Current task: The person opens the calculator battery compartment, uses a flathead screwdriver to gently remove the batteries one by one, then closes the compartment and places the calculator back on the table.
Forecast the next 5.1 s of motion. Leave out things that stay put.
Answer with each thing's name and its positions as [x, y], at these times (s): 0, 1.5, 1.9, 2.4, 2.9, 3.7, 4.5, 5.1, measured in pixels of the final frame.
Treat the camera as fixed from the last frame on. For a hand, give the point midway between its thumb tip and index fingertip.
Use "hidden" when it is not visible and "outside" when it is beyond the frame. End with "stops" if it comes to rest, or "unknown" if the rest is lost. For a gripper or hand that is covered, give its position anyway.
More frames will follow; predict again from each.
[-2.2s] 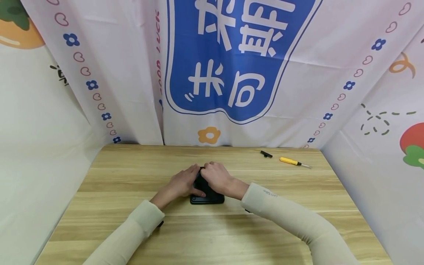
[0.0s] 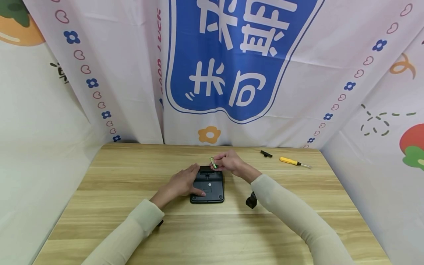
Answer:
green and gold battery: [213, 163] [235, 154] [244, 152] [254, 150] [264, 147] [275, 144] [280, 147] [280, 151]
right hand: [207, 161] [229, 152] [237, 150] [247, 147] [257, 143] [268, 142] [274, 148] [274, 151]

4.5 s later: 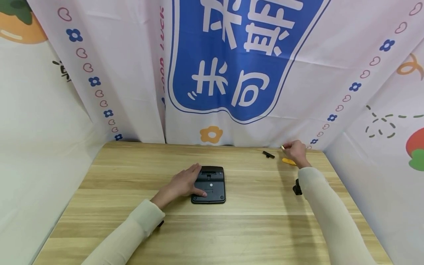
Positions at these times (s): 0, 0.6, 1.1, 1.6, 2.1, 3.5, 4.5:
right hand: [277, 149] [277, 152] [277, 152] [277, 152] [277, 152] [262, 152] [259, 155]

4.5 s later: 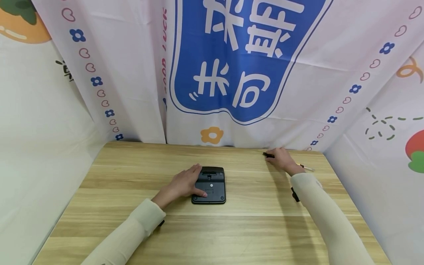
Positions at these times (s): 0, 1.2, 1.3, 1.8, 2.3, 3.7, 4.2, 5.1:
black battery cover: [269, 155] [269, 154] [269, 153] [268, 152] [268, 153] [255, 156] [248, 157] [238, 160]
right hand: [259, 156] [260, 156] [260, 154] [261, 150] [262, 150] [250, 152] [243, 154] [233, 156]

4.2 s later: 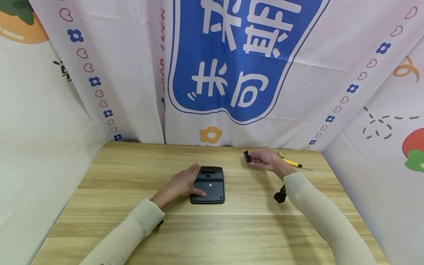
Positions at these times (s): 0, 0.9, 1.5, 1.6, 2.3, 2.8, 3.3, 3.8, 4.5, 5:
black battery cover: [247, 157] [237, 159] [232, 162] [231, 163] [226, 164] [222, 165] [218, 165] [212, 166] [208, 171] [206, 171]
right hand: [241, 154] [232, 156] [226, 158] [225, 159] [220, 160] [215, 162] [212, 163] [205, 166] [201, 172] [199, 173]

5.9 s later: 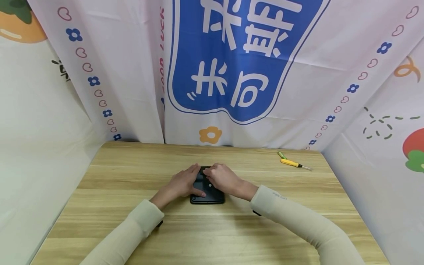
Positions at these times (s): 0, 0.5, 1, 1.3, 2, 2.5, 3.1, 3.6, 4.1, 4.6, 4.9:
left hand: [197, 179] [197, 179] [197, 179] [197, 179] [197, 178] [204, 181] [208, 196] stops
right hand: [199, 175] [200, 172] [200, 172] [200, 172] [206, 167] [210, 165] [211, 166] [209, 167] [211, 168] [212, 167] [214, 165]

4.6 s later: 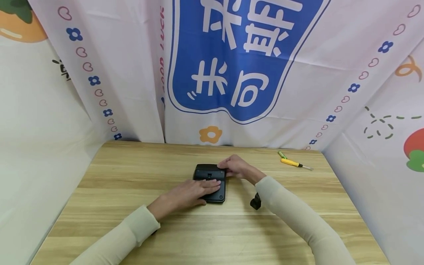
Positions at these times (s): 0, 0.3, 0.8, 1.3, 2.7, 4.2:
black calculator: [209, 183] [211, 182] [211, 173] [214, 167] [216, 152] [220, 163]
black battery cover: [210, 172] [211, 170] [213, 161] hidden hidden hidden
left hand: [208, 195] [209, 193] [210, 182] [209, 172] [204, 152] [204, 170]
right hand: [212, 166] [214, 165] [218, 159] [222, 154] [220, 149] [218, 148]

